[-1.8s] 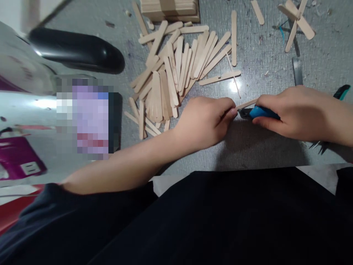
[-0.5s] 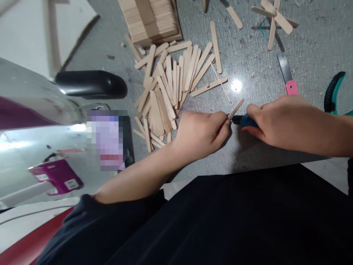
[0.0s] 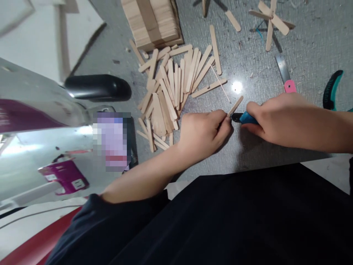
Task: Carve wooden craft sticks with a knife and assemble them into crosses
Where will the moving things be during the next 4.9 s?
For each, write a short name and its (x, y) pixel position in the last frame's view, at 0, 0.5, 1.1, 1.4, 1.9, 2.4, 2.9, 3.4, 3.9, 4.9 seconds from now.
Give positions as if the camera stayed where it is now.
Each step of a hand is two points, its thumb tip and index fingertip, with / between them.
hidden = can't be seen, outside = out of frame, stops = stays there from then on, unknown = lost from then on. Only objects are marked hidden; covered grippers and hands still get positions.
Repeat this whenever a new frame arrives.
blue utility knife: (248, 119) (248, 118) (247, 118) (246, 117) (249, 117) (262, 116) (272, 94) (260, 119) (266, 105) (255, 126)
wooden craft stick: (233, 109) (233, 108) (233, 108) (232, 108) (233, 109) (227, 107) (243, 111) (243, 129) (243, 124) (239, 121)
left hand: (225, 119)/(218, 134) (225, 119)/(218, 135) (226, 120)/(218, 135) (226, 120)/(218, 135) (226, 120)/(218, 132) (224, 116)/(214, 131) (246, 128)/(243, 142) (250, 133)/(241, 140) (236, 124)/(226, 139) (230, 128)/(220, 142)
right hand: (244, 123)/(256, 118) (244, 123)/(255, 116) (244, 122)/(254, 117) (244, 122)/(253, 117) (246, 123)/(253, 113) (252, 124)/(268, 120) (231, 116)/(253, 113) (241, 144)/(260, 142) (247, 120)/(269, 119) (240, 138)/(268, 135)

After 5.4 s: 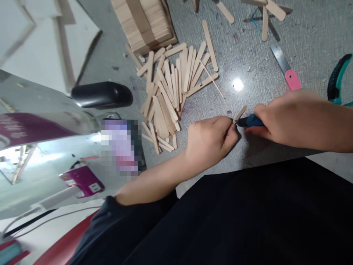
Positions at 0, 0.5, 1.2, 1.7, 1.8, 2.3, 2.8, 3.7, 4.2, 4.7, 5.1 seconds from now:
blue utility knife: (254, 121) (253, 120) (261, 112) (248, 107) (247, 106) (245, 108) (245, 111) (274, 115) (268, 81) (262, 85) (257, 89)
wooden craft stick: (238, 116) (237, 116) (231, 112) (232, 102) (233, 101) (234, 99) (237, 102) (239, 103) (225, 94) (208, 83) (206, 84)
left hand: (232, 126)/(223, 141) (230, 126)/(224, 140) (225, 121)/(214, 134) (226, 110)/(231, 120) (230, 107)/(231, 121) (231, 108)/(234, 120) (234, 111)/(232, 122) (231, 110)/(235, 122) unknown
right hand: (242, 131)/(268, 129) (243, 129)/(266, 123) (244, 117)/(276, 122) (232, 112)/(268, 124) (232, 111)/(266, 124) (231, 113)/(267, 122) (233, 113)/(265, 124) (236, 99)/(265, 125) (255, 94)/(242, 71) unknown

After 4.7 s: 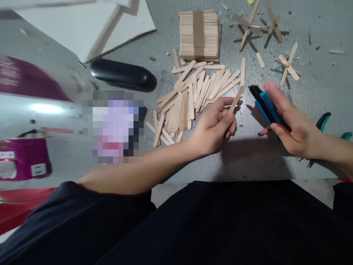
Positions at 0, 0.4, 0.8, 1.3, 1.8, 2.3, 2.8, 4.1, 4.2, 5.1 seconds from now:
blue utility knife: (274, 115) (271, 116) (267, 107) (274, 111) (262, 129) (261, 129) (259, 133) (252, 132) stops
wooden craft stick: (236, 102) (232, 101) (232, 99) (241, 120) (244, 123) (244, 123) (244, 127) (241, 124) stops
left hand: (240, 112)/(240, 107) (236, 114)/(234, 107) (235, 113)/(233, 107) (234, 124)/(228, 135) (234, 128)/(231, 138) (236, 130)/(232, 139) (234, 135)/(229, 145) (235, 131)/(226, 145) stops

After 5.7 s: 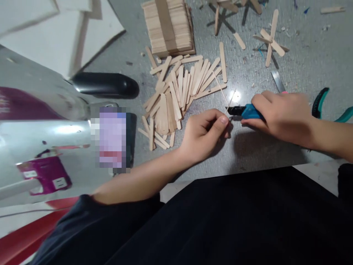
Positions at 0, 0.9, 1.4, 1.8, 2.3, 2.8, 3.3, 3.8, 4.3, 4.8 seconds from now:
blue utility knife: (251, 112) (263, 113) (265, 106) (264, 106) (269, 95) (262, 97) (249, 101) (265, 92) (268, 87) (265, 111)
wooden craft stick: (231, 102) (245, 131) (239, 119) (241, 116) (228, 113) (230, 107) (238, 115) (240, 104) (235, 109) (238, 121)
left hand: (232, 116)/(226, 133) (237, 131)/(232, 137) (229, 121)/(231, 129) (229, 117)/(230, 128) (212, 115)/(221, 127) (212, 113)/(224, 119) (228, 119)/(235, 115) (237, 113)/(233, 118) (226, 113)/(231, 105) (239, 135)/(239, 110)
right hand: (240, 122)/(256, 109) (250, 119)/(258, 112) (261, 111)/(265, 106) (257, 107)/(269, 103) (263, 100)/(273, 94) (250, 107)/(263, 91) (245, 113)/(257, 117) (253, 96)/(258, 95) (259, 98)/(266, 97) (259, 119)/(269, 117)

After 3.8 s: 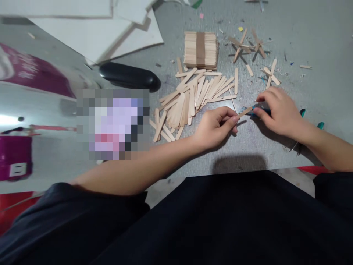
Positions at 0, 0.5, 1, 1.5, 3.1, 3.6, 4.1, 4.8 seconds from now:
blue utility knife: (263, 107) (264, 105) (260, 122) (254, 131) (254, 130) (254, 128) (257, 125) (275, 128)
wooden craft stick: (244, 113) (237, 117) (239, 127) (238, 131) (245, 136) (246, 133) (244, 132) (243, 132)
left hand: (241, 119)/(236, 124) (230, 119)/(235, 114) (238, 139)/(240, 119) (236, 140)/(245, 120) (242, 144)/(250, 120) (243, 144)/(252, 119) (246, 143)/(250, 119) (248, 142)/(249, 118)
right hand: (254, 109)/(256, 109) (257, 111)/(261, 112) (256, 127)/(263, 127) (255, 136)/(258, 135) (279, 140)/(259, 131) (266, 136)/(255, 128) (257, 129)/(262, 132) (253, 129)/(263, 134)

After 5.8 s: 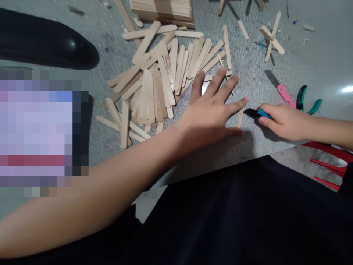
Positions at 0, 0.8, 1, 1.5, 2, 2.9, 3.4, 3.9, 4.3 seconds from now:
blue utility knife: (263, 115) (256, 121) (257, 121) (256, 120) (262, 118) (255, 120) (259, 119) stops
right hand: (256, 119)/(261, 122) (258, 125)/(262, 121) (259, 125)/(262, 121) (262, 124)/(263, 120) (274, 124)/(269, 117) (269, 118)/(258, 114) (257, 124)/(257, 120) (253, 120)/(258, 122) (253, 122)/(258, 124)

